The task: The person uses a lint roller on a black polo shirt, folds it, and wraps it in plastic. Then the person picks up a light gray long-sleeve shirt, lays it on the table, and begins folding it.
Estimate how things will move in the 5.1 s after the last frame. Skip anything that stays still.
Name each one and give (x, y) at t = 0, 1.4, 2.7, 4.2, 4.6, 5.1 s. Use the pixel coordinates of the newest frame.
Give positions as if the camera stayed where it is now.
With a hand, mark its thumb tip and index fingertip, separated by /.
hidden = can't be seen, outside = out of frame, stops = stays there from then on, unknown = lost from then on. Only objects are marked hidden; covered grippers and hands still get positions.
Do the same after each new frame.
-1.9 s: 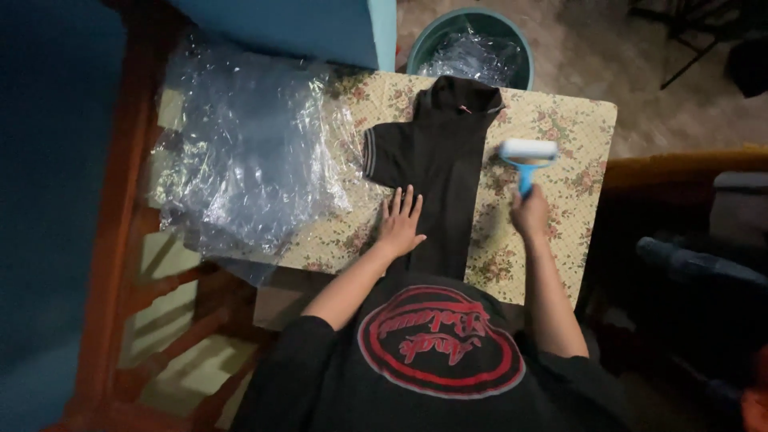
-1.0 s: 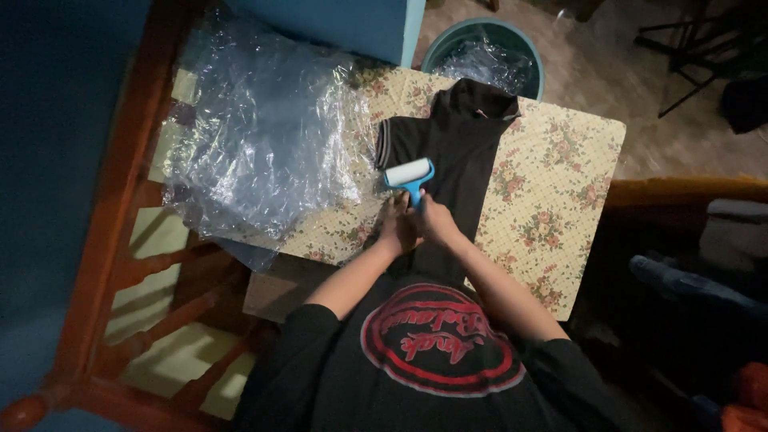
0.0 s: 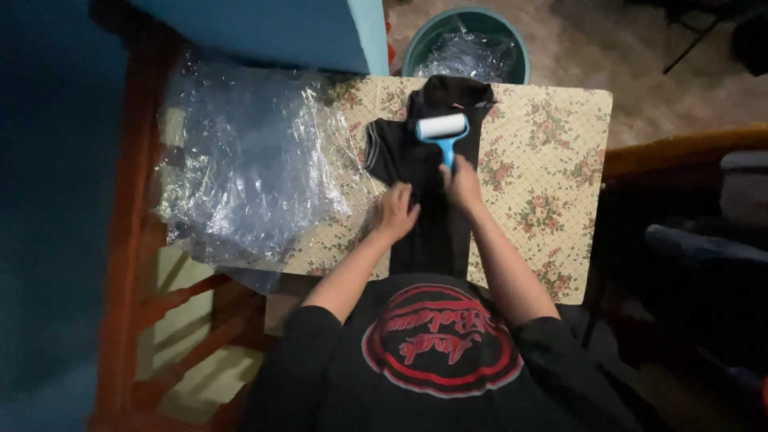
blue lint roller: (444, 139) (557, 175) (557, 175) (462, 149) (446, 189) (523, 180)
left hand: (418, 205)/(411, 186) (438, 228)/(442, 226) (418, 212)/(402, 193) (421, 267)/(424, 240) (418, 270)/(423, 242) (396, 276)/(393, 253)
right hand: (440, 165)/(449, 158) (454, 204)/(467, 187) (470, 107)/(492, 87) (449, 167)/(465, 158) (439, 214)/(451, 202) (510, 201)/(534, 193)

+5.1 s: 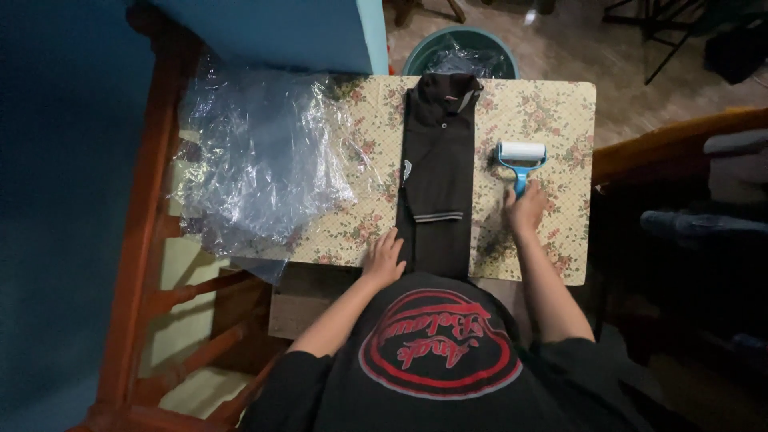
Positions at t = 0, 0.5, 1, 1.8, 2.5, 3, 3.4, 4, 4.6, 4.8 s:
black polo shirt: (438, 174) (439, 170) (436, 155) (437, 167) (435, 174) (434, 165) (435, 170) (436, 173) (434, 169) (434, 156)
blue lint roller: (522, 167) (522, 169) (522, 169) (522, 169) (447, 223) (434, 192) (451, 203) (515, 185) stops
left hand: (404, 263)/(400, 241) (420, 256)/(410, 226) (427, 203)/(416, 174) (419, 260)/(411, 244) (417, 262)/(409, 264) (413, 262)/(406, 259) (414, 261)/(406, 262) (401, 262)/(397, 253) (405, 229)/(399, 221) (402, 188)/(395, 181)
right hand: (511, 188)/(533, 179) (436, 242)/(451, 220) (441, 183)/(459, 167) (486, 208)/(503, 191) (444, 255)/(456, 245) (425, 220)/(439, 212) (443, 231)/(454, 225) (501, 212)/(527, 201) (461, 228)/(464, 228) (464, 194)/(469, 194)

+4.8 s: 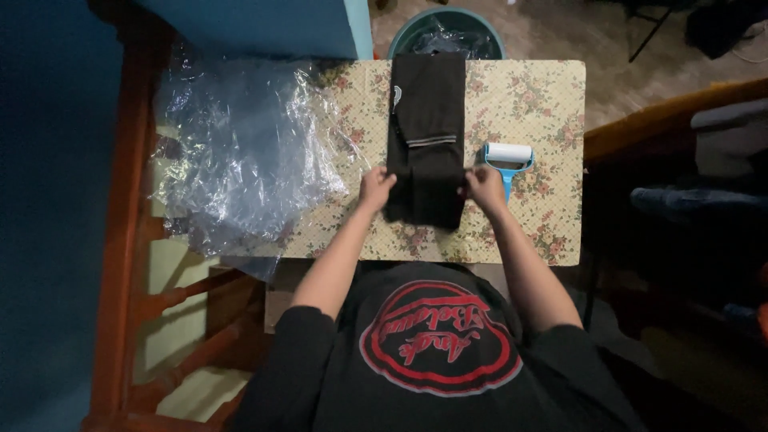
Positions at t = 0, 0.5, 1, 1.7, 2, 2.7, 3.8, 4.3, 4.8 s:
blue lint roller: (508, 168) (509, 165) (489, 169) (430, 158) (417, 167) (470, 153) (518, 149) stops
left hand: (396, 175)/(387, 169) (418, 224)/(425, 198) (419, 233)/(422, 199) (412, 229)/(420, 199) (411, 230)/(413, 209) (410, 223)/(419, 200) (405, 211)/(406, 205) (407, 236)/(412, 233) (395, 220)/(407, 205)
right hand: (460, 179)/(464, 179) (506, 166)/(540, 153) (474, 201)/(487, 195) (428, 189)/(438, 183) (417, 195)/(426, 188) (466, 182)/(476, 177) (441, 222)/(435, 205) (453, 250)/(441, 231) (452, 241)/(444, 231)

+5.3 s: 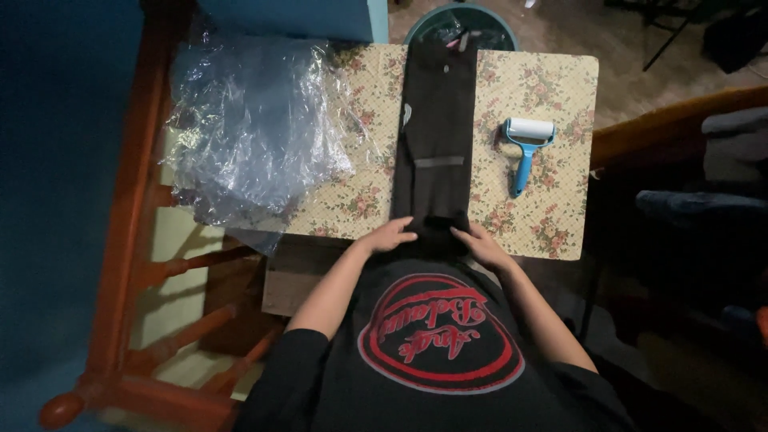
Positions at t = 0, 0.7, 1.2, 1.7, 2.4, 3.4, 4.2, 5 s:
black polo shirt: (436, 146) (437, 142) (445, 107) (439, 118) (441, 131) stops
blue lint roller: (528, 145) (528, 145) (528, 145) (528, 145) (528, 145) (459, 124) (423, 126) (443, 142)
left hand: (416, 237)/(412, 218) (409, 201)/(401, 185) (415, 55)/(409, 51) (406, 176)/(398, 167) (402, 193)/(394, 181) (424, 232)/(440, 198) stops
right hand: (449, 230)/(444, 228) (461, 209)/(456, 194) (487, 56)/(488, 45) (460, 171)/(474, 146) (469, 191)/(477, 192) (454, 154)/(462, 141) (419, 156)/(428, 152) (442, 174)/(452, 163)

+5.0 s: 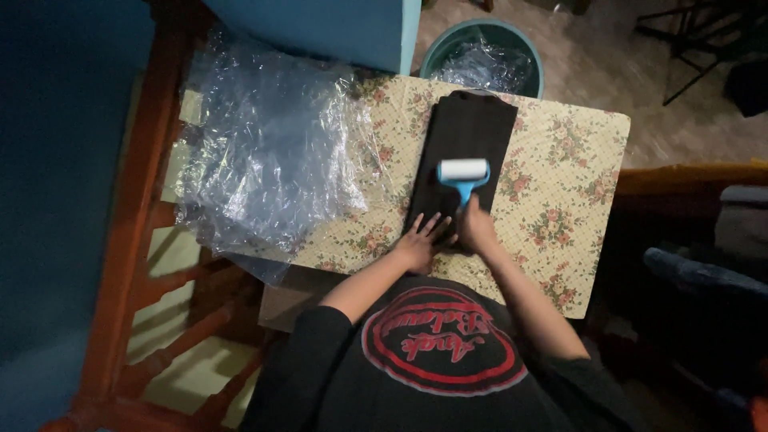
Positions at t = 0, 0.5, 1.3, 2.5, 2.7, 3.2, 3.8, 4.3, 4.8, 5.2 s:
black polo shirt: (461, 168) (461, 168) (456, 181) stops
blue lint roller: (463, 184) (522, 154) (547, 218) (547, 218) (547, 218) (547, 218) (543, 215) (472, 206) (463, 205) (448, 168)
left hand: (433, 265)/(454, 240) (426, 242)/(445, 224) (421, 235)/(431, 234) (431, 186)/(412, 179) (427, 183)/(413, 173) (446, 223)/(452, 197) (442, 251)/(458, 221) (439, 245)/(458, 222) (436, 257)/(448, 232) (435, 249)/(439, 238)
right hand: (458, 214)/(470, 202) (509, 181)/(521, 178) (463, 248)/(451, 237) (479, 202)/(493, 197) (487, 198)/(495, 189) (449, 221)/(460, 194) (526, 235)/(549, 227) (463, 227)/(471, 222) (448, 232)/(461, 227) (441, 189)/(449, 187)

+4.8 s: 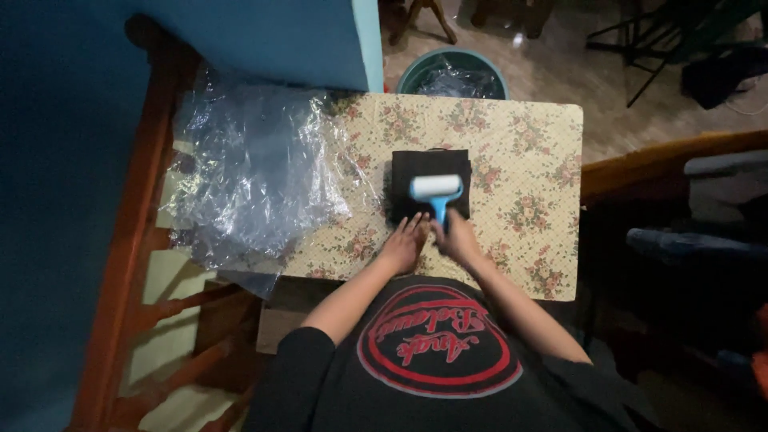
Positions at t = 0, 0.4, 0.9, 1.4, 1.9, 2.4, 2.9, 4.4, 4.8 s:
blue lint roller: (437, 199) (420, 168) (415, 192) (428, 218) (469, 160) (518, 201) stops
left hand: (420, 254)/(428, 228) (415, 241)/(417, 231) (417, 249)/(420, 239) (415, 256)/(414, 244) (422, 241)/(424, 227) (437, 211)/(437, 189) (419, 225)/(418, 217) (402, 175)/(402, 174) (393, 180)/(395, 176)
right hand: (426, 225)/(439, 221) (415, 188)/(423, 186) (413, 214)/(421, 206) (427, 243)/(439, 238) (466, 180)/(476, 177) (512, 222)/(538, 213) (468, 207)/(456, 206) (449, 174)/(446, 164) (454, 175)/(448, 160)

